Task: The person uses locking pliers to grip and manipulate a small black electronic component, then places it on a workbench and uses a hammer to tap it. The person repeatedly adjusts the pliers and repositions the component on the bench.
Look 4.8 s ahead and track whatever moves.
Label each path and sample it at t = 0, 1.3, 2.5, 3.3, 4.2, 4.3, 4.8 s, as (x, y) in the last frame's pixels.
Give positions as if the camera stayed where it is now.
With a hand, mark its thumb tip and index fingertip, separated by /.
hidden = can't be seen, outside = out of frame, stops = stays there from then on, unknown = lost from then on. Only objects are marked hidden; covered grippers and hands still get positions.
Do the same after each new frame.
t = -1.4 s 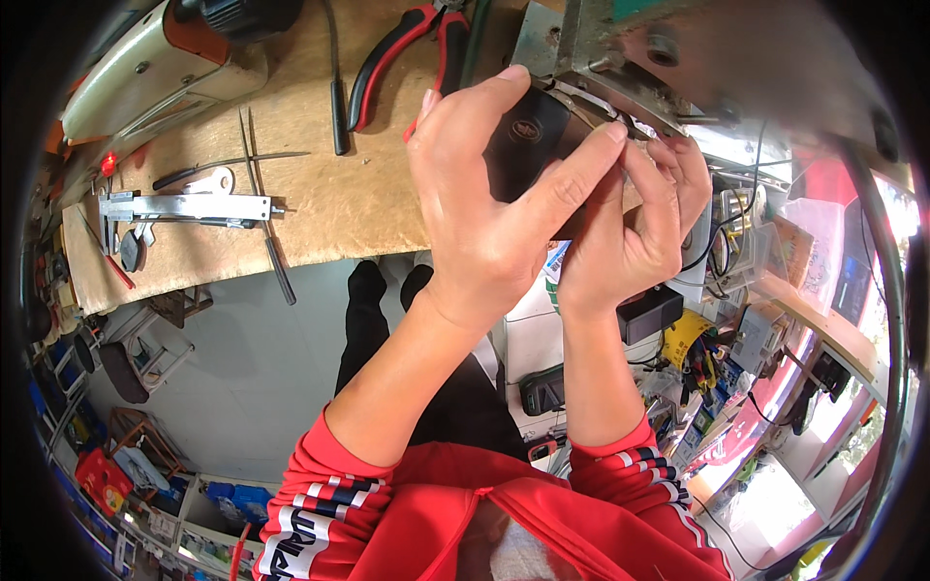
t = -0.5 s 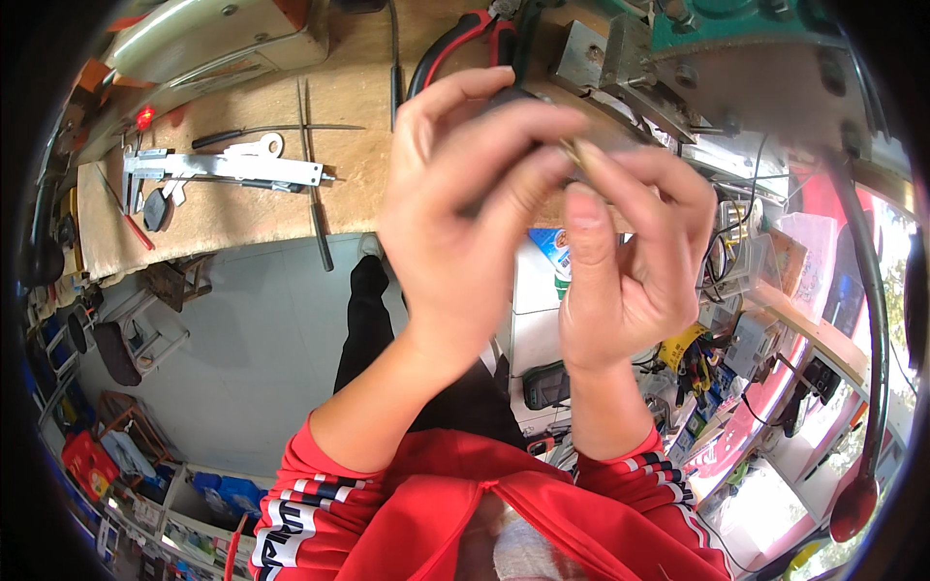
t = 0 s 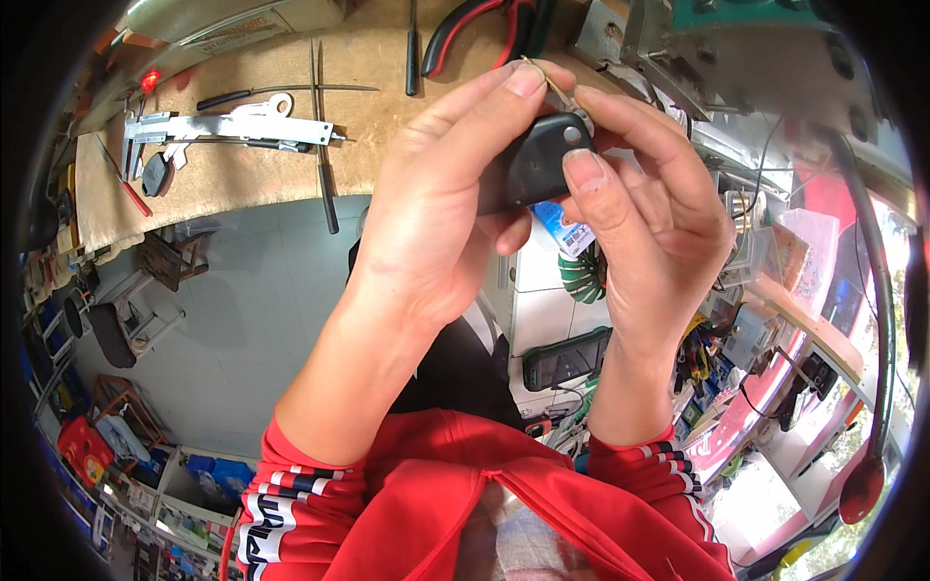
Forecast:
black flip car key: (538, 160) (559, 78) (573, 103) (579, 84) (553, 66) (554, 79) (561, 70)
left hand: (523, 64)/(553, 78) (563, 110)/(587, 17) (570, 130)/(585, 31) (574, 112)/(590, 31) (536, 94)/(578, 14) (542, 105)/(580, 23) (559, 111)/(578, 23)
right hand: (564, 164)/(585, 92) (641, 122)/(677, 79) (619, 130)/(657, 89) (631, 117)/(658, 92) (644, 128)/(670, 85) (647, 132)/(666, 87) (660, 103)/(675, 69)

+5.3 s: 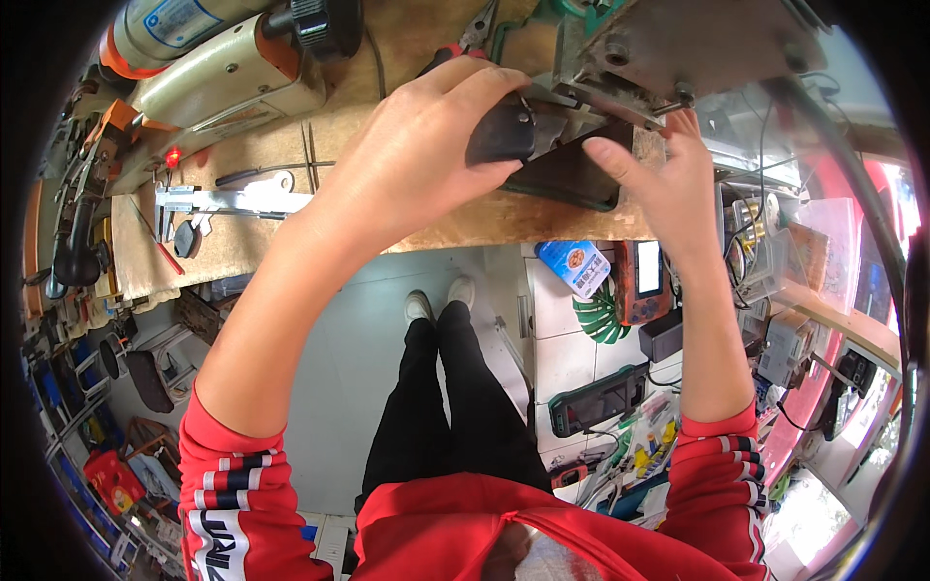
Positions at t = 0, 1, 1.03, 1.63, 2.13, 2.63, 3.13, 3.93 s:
black flip car key: (503, 131) (500, 121) (504, 125) (519, 134) (518, 138) (532, 145) (514, 127) (528, 127)
left hand: (498, 159)/(517, 83) (513, 156)/(532, 73) (511, 158)/(529, 74) (525, 163)/(527, 79) (521, 166)/(510, 82) (536, 174)/(526, 88) (520, 157)/(516, 69) (531, 158)/(529, 88)
right hand: (591, 144)/(623, 106) (603, 132)/(602, 79) (604, 133)/(601, 80) (608, 131)/(615, 84) (559, 146)/(590, 101) (557, 154)/(605, 94) (572, 165)/(595, 104) (584, 169)/(598, 111)

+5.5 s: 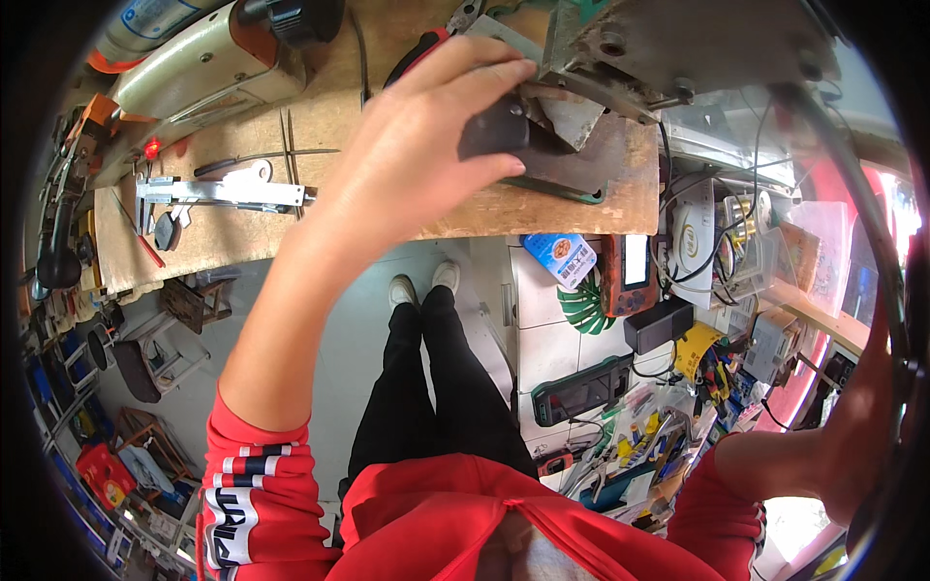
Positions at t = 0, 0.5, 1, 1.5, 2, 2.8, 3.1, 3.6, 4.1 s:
black flip car key: (496, 128) (517, 109) (511, 114) (516, 114) (529, 122) (569, 164) (597, 155) (584, 168) (606, 174)
metal press lever with red knob: hidden (885, 242) (865, 266) (755, 226) (753, 229) (781, 286) (802, 259) (847, 247) (887, 235)
left hand: (503, 158)/(514, 68) (524, 130)/(525, 52) (518, 138)/(521, 57) (531, 148)/(522, 62) (534, 148)/(529, 69) (573, 182)/(576, 109) (592, 176)/(598, 108) (586, 185)/(596, 118) (598, 193)/(610, 125)

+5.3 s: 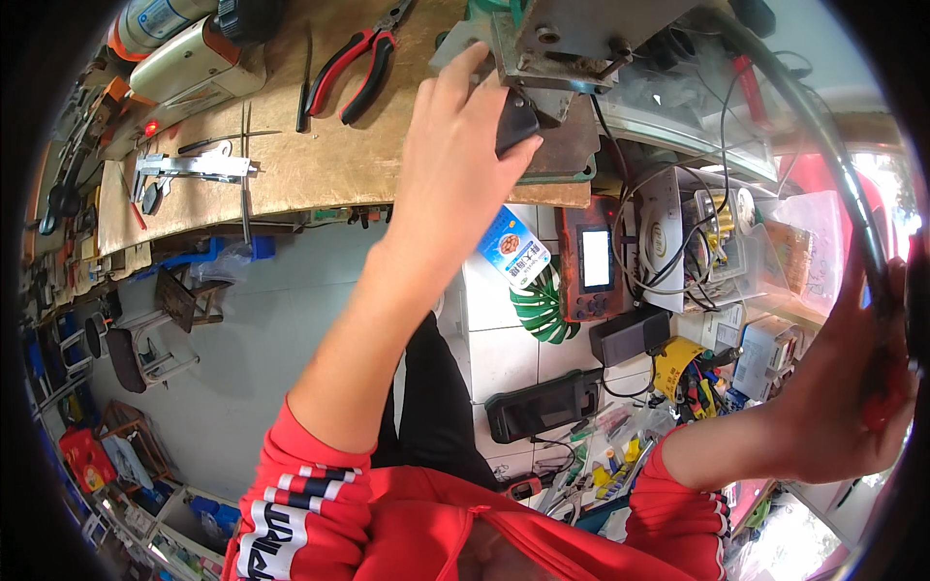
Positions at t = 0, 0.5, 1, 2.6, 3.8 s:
black flip car key: (516, 121) (502, 117) (510, 115) (486, 123) (487, 117)
metal press lever with red knob: hidden (806, 174) (866, 154) hidden hidden
left hand: (521, 141)/(512, 74) (513, 137)/(496, 75) (518, 133)/(503, 79) (496, 150)/(495, 85) (490, 145)/(495, 88)

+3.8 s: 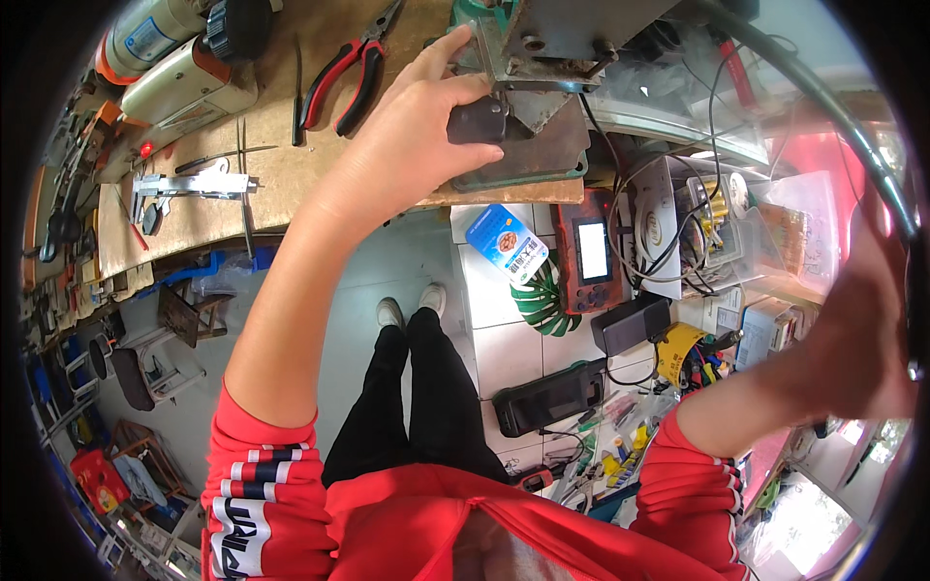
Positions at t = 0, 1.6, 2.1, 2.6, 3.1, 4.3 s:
black flip car key: (478, 121) (448, 127) (452, 123) (458, 115) (452, 118) (472, 111)
metal press lever with red knob: hidden (842, 142) (842, 142) (831, 178) (724, 183) (693, 117)
left hand: (483, 148)/(484, 91) (459, 159)/(475, 97) (456, 153)/(470, 92) (455, 152)/(466, 88) (463, 160)/(474, 91) (499, 154)/(497, 62)

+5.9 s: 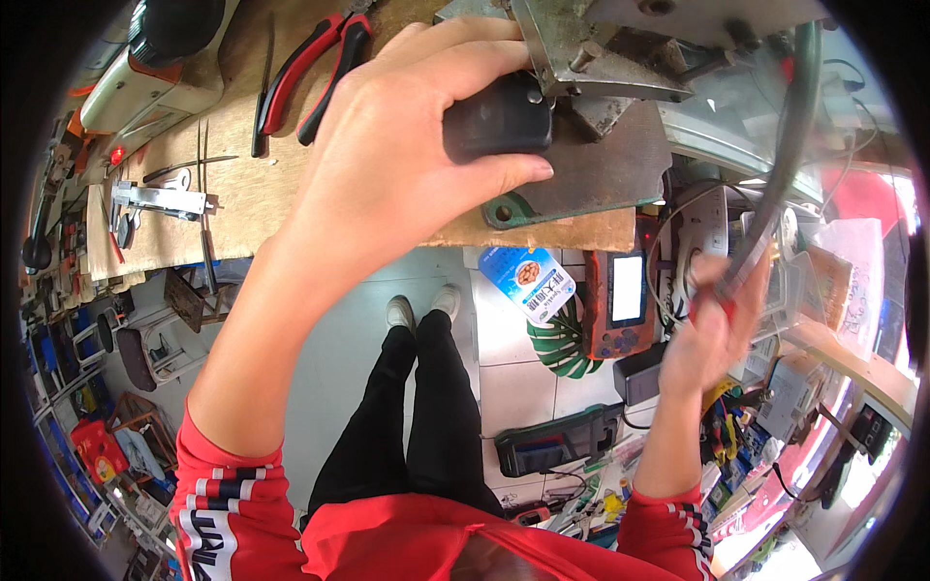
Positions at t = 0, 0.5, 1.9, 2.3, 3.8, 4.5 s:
metal press lever with red knob: (785, 167) hidden hidden (890, 209) (735, 114) (731, 110)
left hand: (511, 164)/(524, 62) (534, 164)/(539, 58) (527, 172)/(535, 75) (526, 163)/(508, 54) (532, 180)/(494, 45) (526, 179)/(501, 46)

